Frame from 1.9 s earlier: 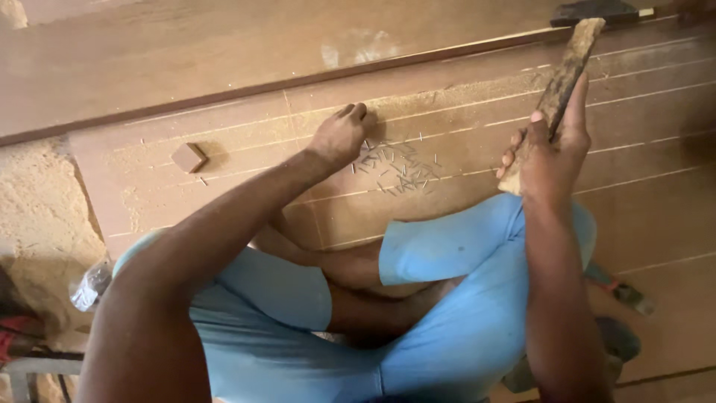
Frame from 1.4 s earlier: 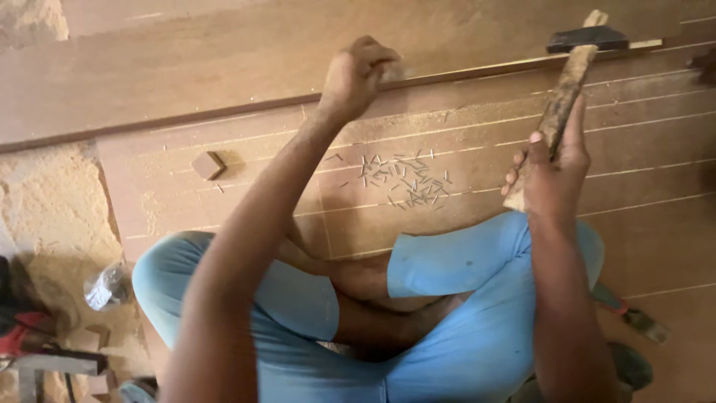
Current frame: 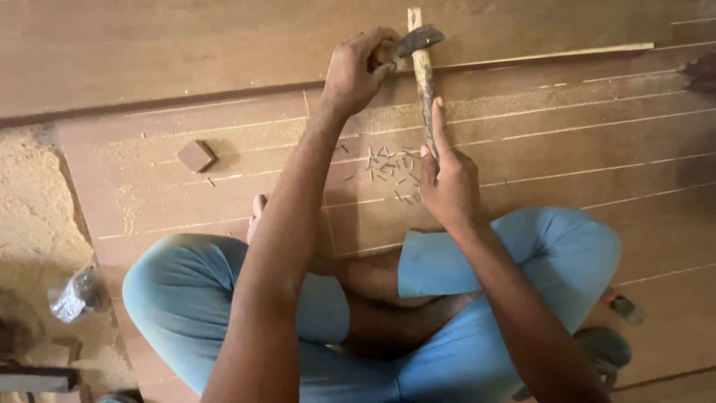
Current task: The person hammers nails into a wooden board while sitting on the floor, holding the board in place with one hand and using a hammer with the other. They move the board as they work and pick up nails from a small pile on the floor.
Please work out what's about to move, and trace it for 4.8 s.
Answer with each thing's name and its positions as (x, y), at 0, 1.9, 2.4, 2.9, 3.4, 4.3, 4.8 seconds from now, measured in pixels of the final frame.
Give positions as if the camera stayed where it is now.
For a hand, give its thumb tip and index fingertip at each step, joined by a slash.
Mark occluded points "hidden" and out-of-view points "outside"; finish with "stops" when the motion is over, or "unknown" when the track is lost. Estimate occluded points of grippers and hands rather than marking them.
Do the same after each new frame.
hammer with wooden handle: (425, 87) (478, 116) (494, 83) (428, 86) (410, 96) (414, 84) (512, 91)
left hand: (390, 68)/(393, 38) (382, 92)/(392, 7) (389, 91)/(397, 8) (385, 88)/(375, 3) (385, 83)/(376, 5) (389, 85)/outside (378, 81)/(370, 25)
right hand: (424, 150)/(441, 99) (518, 124)/(479, 130) (504, 151)/(523, 94) (435, 155)/(445, 101) (424, 158)/(427, 104) (429, 141)/(452, 90) (455, 165)/(501, 123)

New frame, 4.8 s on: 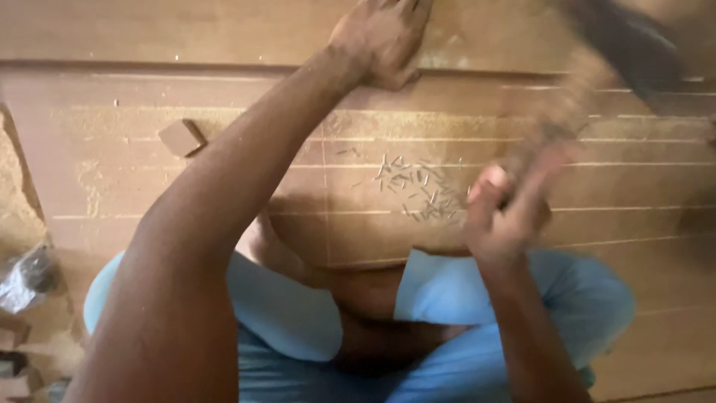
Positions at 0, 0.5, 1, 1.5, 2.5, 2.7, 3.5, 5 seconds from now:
hammer with wooden handle: (571, 106) (460, 102) (614, 90) (678, 92) (678, 107) (679, 104) (672, 102) (538, 99)
small metal nail: hidden hidden hidden hidden (494, 112) (511, 57) (513, 50) hidden
left hand: (410, 69)/(410, 3) (416, 80)/outside (408, 63)/(421, 15) (449, 191)/(460, 172) (489, 118)/(499, 106) (511, 56)/(520, 43) (507, 47)/(512, 38) (484, 62)/outside
right hand: (488, 178)/(552, 141) (466, 165)/(507, 123) (563, 154)/(625, 111) (614, 140)/(703, 100) (618, 143)/(705, 109) (616, 142)/(701, 108) (609, 142)/(686, 108) (511, 163)/(556, 113)

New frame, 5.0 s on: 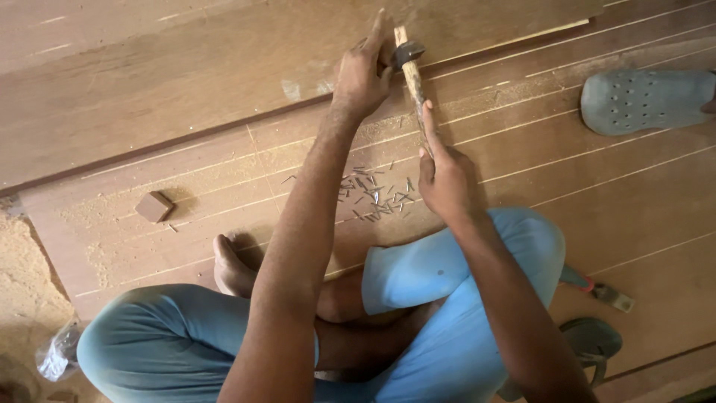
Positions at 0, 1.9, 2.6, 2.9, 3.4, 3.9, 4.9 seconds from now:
hammer with wooden handle: (416, 92) (507, 95) (511, 93) (492, 74) (453, 63) (448, 83) (444, 73)
left hand: (388, 70)/(379, 6) (408, 62)/outside (397, 79)/(394, 0) (394, 84)/(387, 2) (395, 84)/outside (397, 80)/outside (402, 84)/(384, 6)
right hand: (421, 151)/(432, 99) (546, 100)/(507, 100) (556, 110)/(516, 102) (504, 133)/(515, 79) (479, 123)/(474, 61) (480, 130)/(479, 82) (485, 115)/(497, 57)

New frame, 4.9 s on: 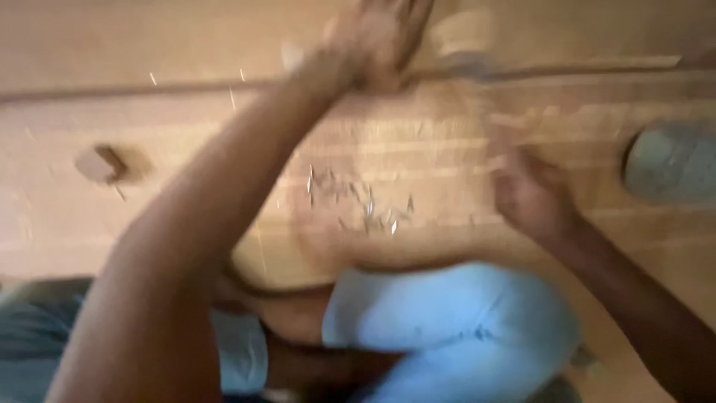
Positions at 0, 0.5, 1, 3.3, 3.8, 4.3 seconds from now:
hammer with wooden handle: (483, 103) (499, 103) (470, 107) (479, 179) (501, 137) (667, 132)
long brown wooden board: (263, 36) (263, 36) (263, 36) (263, 36) (263, 36) (244, 35)
left hand: (426, 94)/outside (422, 97)/(425, 1) (413, 101)/(416, 10) outside outside unknown
right hand: (514, 162)/(551, 105) (509, 173)/(534, 124) (489, 177)/(487, 119) (511, 179)/(561, 147) (515, 169)/(550, 176) (632, 167)/(584, 201)

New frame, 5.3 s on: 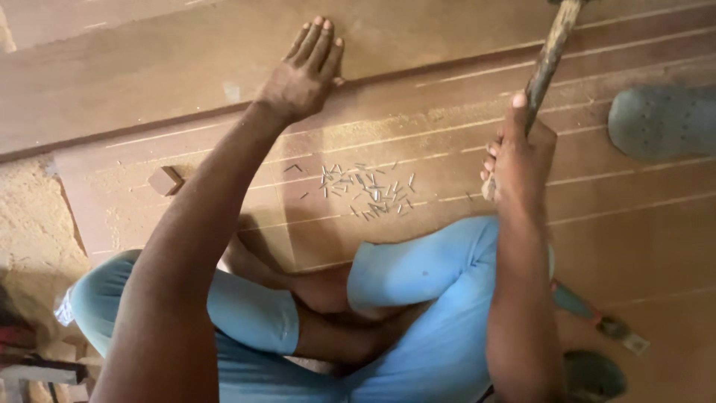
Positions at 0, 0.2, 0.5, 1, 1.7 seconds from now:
hammer with wooden handle: (546, 62) (557, 78) (568, 88) (556, 75) (491, 71)
small metal nail: hidden hidden hidden (439, 82) (416, 59)
left hand: (342, 77)/(338, 38) (348, 98)/(354, 73) (408, 133)/(397, 121) (427, 92)/(435, 80) (413, 62)/(414, 51)
right hand: (520, 94)/(505, 139) (535, 94)/(514, 138) (546, 97)/(521, 139) (515, 107)/(513, 130) (466, 127)/(481, 100)

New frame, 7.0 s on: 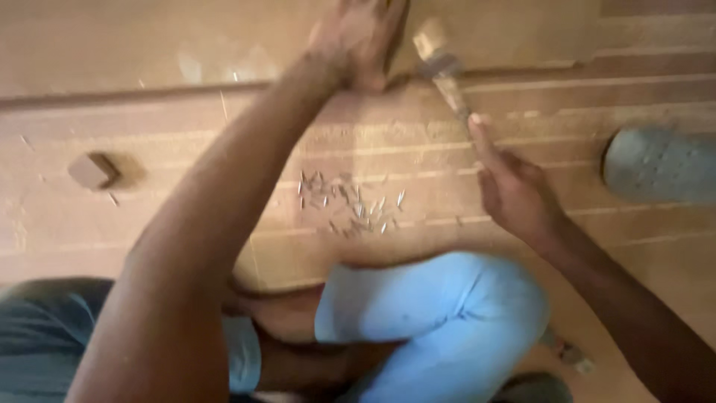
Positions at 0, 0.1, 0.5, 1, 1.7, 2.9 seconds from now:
hammer with wooden handle: (459, 106) (472, 86) (521, 88) (577, 169) (581, 185) (595, 162)
left hand: (409, 75)/outside (411, 82)/outside (406, 85)/outside (416, 146)/(424, 133) (401, 219)/(420, 210) (503, 70)/(516, 59)
right hand: (486, 158)/(500, 108) (496, 156)/(508, 107) (511, 165)/(540, 106) (528, 221)/(586, 186) (539, 222)/(598, 192) (550, 209)/(603, 171)

